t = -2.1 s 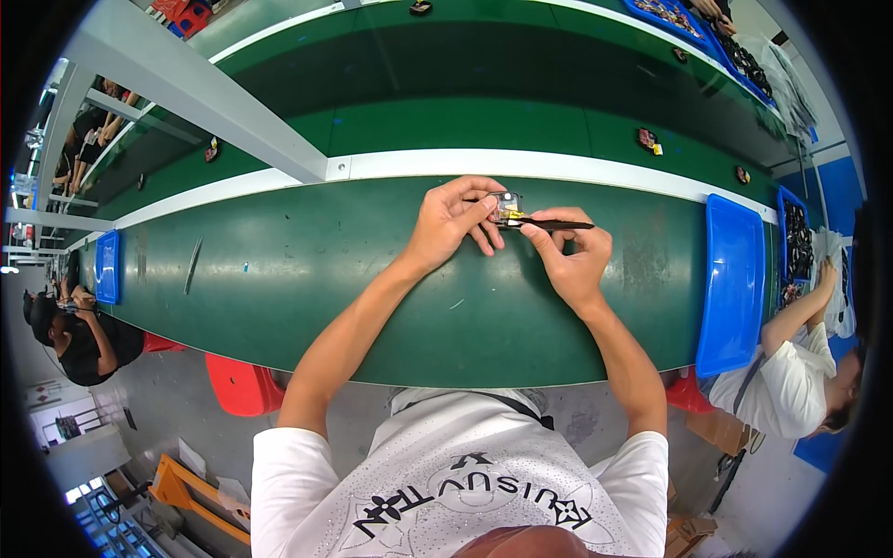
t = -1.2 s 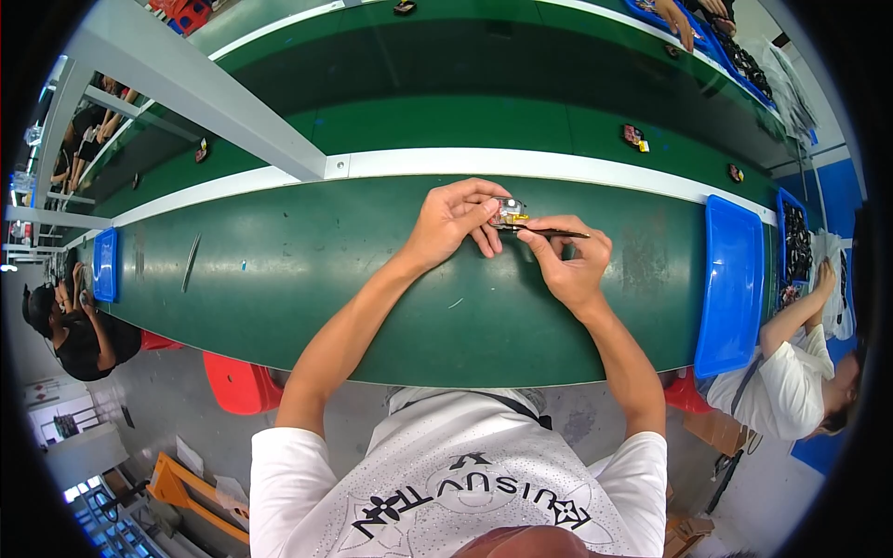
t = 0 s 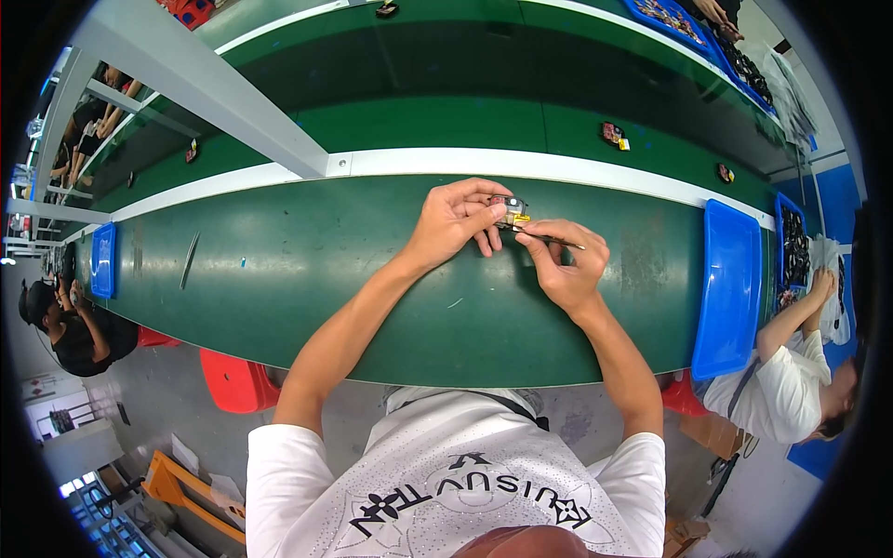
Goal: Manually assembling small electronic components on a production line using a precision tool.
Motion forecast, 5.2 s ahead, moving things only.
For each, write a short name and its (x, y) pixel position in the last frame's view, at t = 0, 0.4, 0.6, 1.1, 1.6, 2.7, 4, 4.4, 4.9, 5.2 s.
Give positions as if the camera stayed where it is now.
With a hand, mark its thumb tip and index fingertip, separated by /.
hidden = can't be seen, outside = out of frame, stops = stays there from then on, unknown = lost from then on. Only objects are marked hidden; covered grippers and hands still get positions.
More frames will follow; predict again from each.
black tweezers: (546, 237) (541, 241) (540, 240) (539, 237) (538, 233) (555, 221) (589, 231) (591, 235) (596, 230) (600, 233)
small black electronic module with battery: (511, 212) (509, 212) (509, 211) (513, 215) (517, 215) (389, 96) stops
small black electronic module with battery: (614, 135) (614, 135) (614, 135) (614, 135) (614, 135) (589, 131) (615, 248) (620, 255) (639, 266) (655, 271)
left hand: (503, 207)/(510, 196) (504, 209)/(510, 199) (503, 208)/(510, 197) (506, 204)/(507, 198) (507, 201)/(504, 195) (543, 111)/(528, 107) (529, 221)/(526, 205) (531, 223)/(527, 205) (539, 228)/(541, 209) (544, 228)/(544, 207)
right hand: (521, 234)/(530, 228) (520, 236)/(526, 233) (522, 234)/(526, 233) (521, 234)/(523, 233) (521, 229)/(525, 228) (541, 220)/(549, 214) (565, 233)/(575, 224) (568, 235)/(578, 228) (577, 233)/(580, 226) (581, 234)/(585, 226)

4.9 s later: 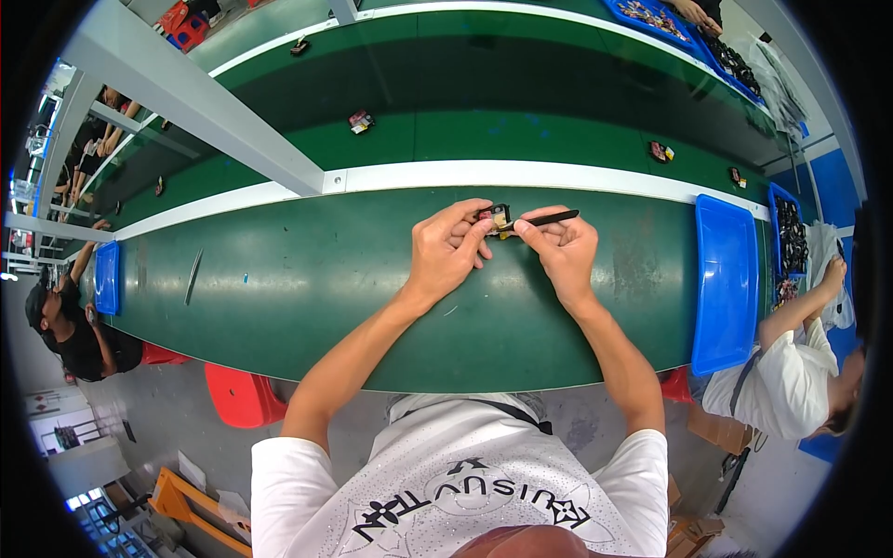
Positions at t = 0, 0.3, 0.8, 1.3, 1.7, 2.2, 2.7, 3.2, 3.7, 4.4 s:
black tweezers: (540, 220) (544, 222) (547, 225) (553, 233) (558, 234) (567, 234) (578, 235) (590, 237) (593, 245) (601, 257)
small black electronic module with battery: (495, 220) (500, 221) (507, 229) (517, 234) (525, 233) (538, 233) (552, 232) (562, 231) (572, 230) (587, 233)
left hand: (488, 223)/(489, 206) (491, 222)/(491, 204) (493, 221)/(496, 209) (499, 223)/(508, 217) (507, 221)/(515, 213) (516, 221)/(523, 214) (527, 220)/(532, 212) (538, 219)/(542, 214) (544, 217)/(549, 213) (557, 219)/(561, 215)
right hand: (522, 225)/(526, 218) (525, 225)/(529, 218) (527, 228)/(534, 221) (530, 238)/(536, 230) (537, 237)/(542, 230) (548, 236)/(553, 231) (558, 237)/(564, 232) (569, 237)/(576, 230) (574, 245)/(583, 237) (583, 252)/(589, 250)

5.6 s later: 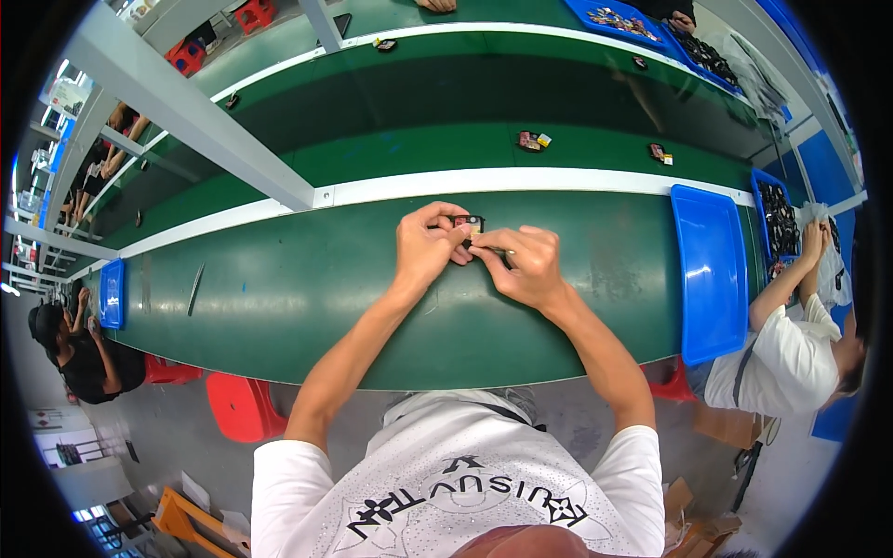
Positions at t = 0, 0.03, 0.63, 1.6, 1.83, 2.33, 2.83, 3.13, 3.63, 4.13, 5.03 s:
black tweezers: (490, 250) (490, 246) (498, 240) (507, 225) (509, 227) (513, 230) (513, 228) (518, 226) (522, 226) (529, 226) (527, 242)
small black electronic module with battery: (469, 229) (468, 228) (324, 156) stops
small black electronic module with battery: (532, 141) (532, 141) (532, 141) (466, 232) (465, 233) (472, 233) (477, 233) (479, 231) (479, 229) (486, 234) (493, 236)
left hand: (467, 224)/(465, 215) (466, 223)/(464, 213) (440, 125)/(439, 118) (456, 228)/(458, 222) (455, 231)/(456, 224) (460, 228)/(464, 222) (463, 231)/(469, 223) (468, 232)/(471, 222) (468, 231)/(467, 220) (470, 226)/(480, 225) (477, 229)/(486, 224)
right hand: (481, 246)/(482, 244) (481, 244)/(483, 242) (487, 240)/(493, 237) (488, 233)/(495, 225) (491, 232)/(498, 227) (497, 235)/(504, 230) (497, 235)/(503, 229) (504, 232)/(506, 225) (506, 232)/(507, 227) (510, 233)/(514, 225) (509, 245)/(514, 241)

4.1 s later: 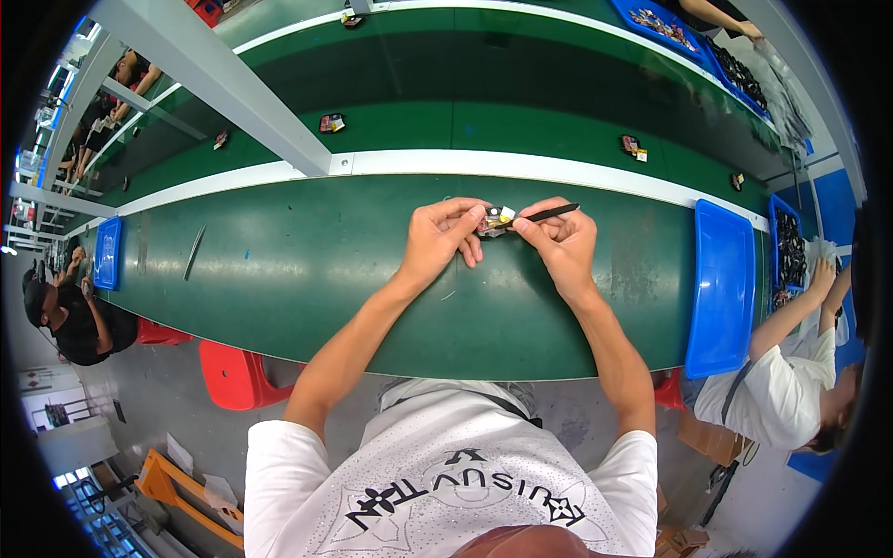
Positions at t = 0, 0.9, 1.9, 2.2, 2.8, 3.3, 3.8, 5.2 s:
black tweezers: (539, 216) (535, 233) (534, 232) (529, 235) (532, 245) (528, 248) (540, 216) (532, 221)
small black electronic module with battery: (495, 220) (503, 223) (502, 221) (501, 222) (502, 222) (499, 221) (461, 127) (401, 115)
small black electronic module with battery: (633, 146) (633, 146) (633, 146) (633, 146) (633, 146) (633, 146) (633, 146) (491, 198)
left hand: (478, 209)/(489, 208) (485, 212)/(495, 208) (484, 209)/(491, 208) (487, 212)/(493, 210) (494, 219)/(500, 211) (495, 220)/(494, 211) (452, 125)/(447, 121) (461, 183)/(461, 179)
right hand: (518, 220)/(524, 213) (516, 233)/(523, 229) (518, 234)/(525, 227) (512, 237)/(518, 230) (512, 241)/(518, 240) (508, 242)/(513, 241) (520, 218)/(528, 208) (513, 225)/(520, 219)

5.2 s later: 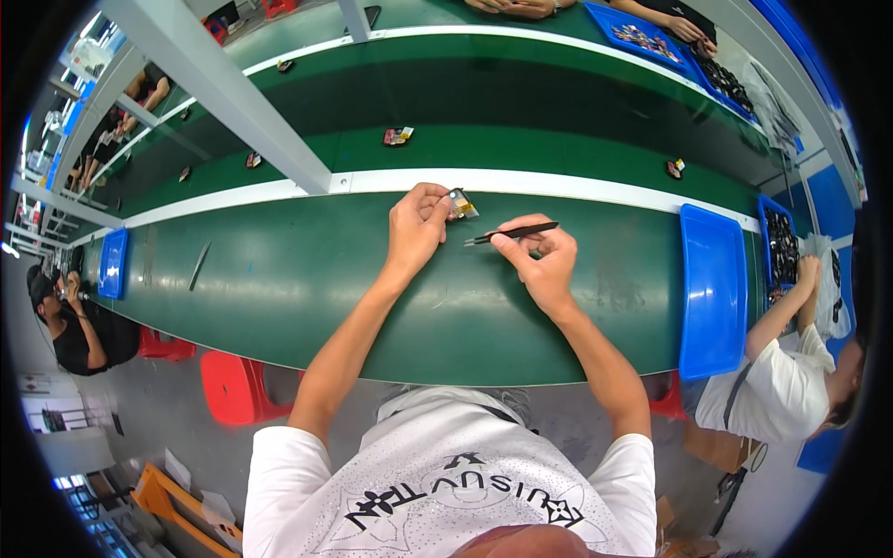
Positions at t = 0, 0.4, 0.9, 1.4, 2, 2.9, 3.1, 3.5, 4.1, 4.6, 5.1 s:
black tweezers: (513, 233) (518, 230) (522, 228) (523, 225) (523, 232) (518, 235) (517, 234) (517, 234) (509, 242) (507, 248) (503, 252)
small black electronic module with battery: (459, 205) (465, 215) (469, 215) (472, 217) (474, 224) stops
left hand: (448, 201)/(448, 197) (465, 216)/(467, 210) (474, 221)/(474, 212) (474, 223)/(476, 214) (473, 217)/(486, 219) (470, 218)/(483, 217) (472, 220)/(482, 217) (467, 218)/(476, 214) (469, 219)/(477, 215) (472, 223)/(480, 213) (475, 224)/(480, 214)

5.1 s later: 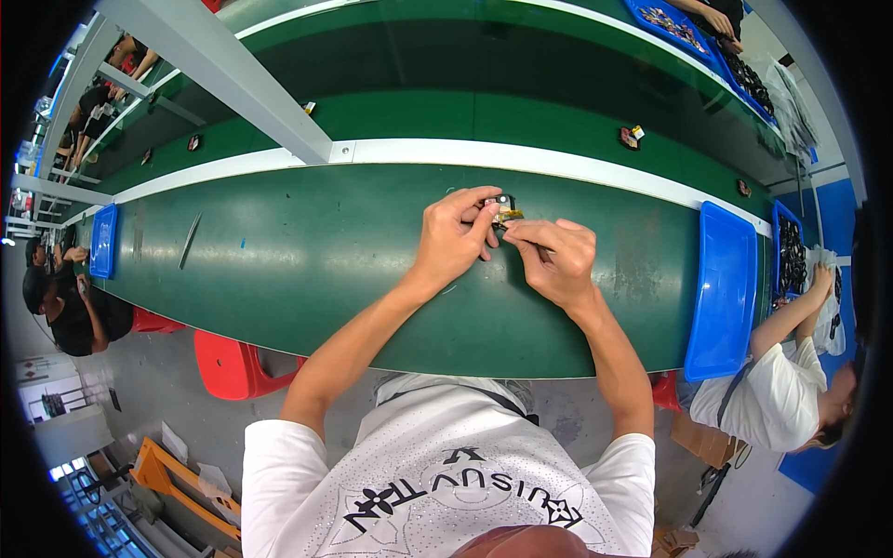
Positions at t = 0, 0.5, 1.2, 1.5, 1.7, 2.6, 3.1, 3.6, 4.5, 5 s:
black tweezers: (527, 241) (527, 241) (524, 237) (531, 223) (536, 219) (519, 226) (528, 215) (547, 208) stops
small black electronic module with battery: (502, 211) (500, 208) (499, 208) (492, 170) (442, 103) (396, 103) stops
small black electronic module with battery: (631, 137) (631, 137) (631, 137) (631, 137) (631, 137) (605, 131) (524, 193) (487, 196) stops
left hand: (496, 207)/(501, 195) (494, 207)/(497, 193) (493, 209)/(495, 193) (482, 167)/(485, 155) (430, 100)/(427, 90) (568, 119)/(555, 111) (491, 169)/(492, 166) (478, 194)/(486, 192) (488, 200)/(492, 194) (491, 201)/(495, 191)
right hand: (517, 234)/(516, 235) (516, 232)/(515, 233) (512, 230)/(513, 231) (520, 218)/(524, 216) (518, 215)/(525, 211) (507, 223)/(514, 219) (506, 222)/(514, 212) (527, 210)/(534, 205) stops

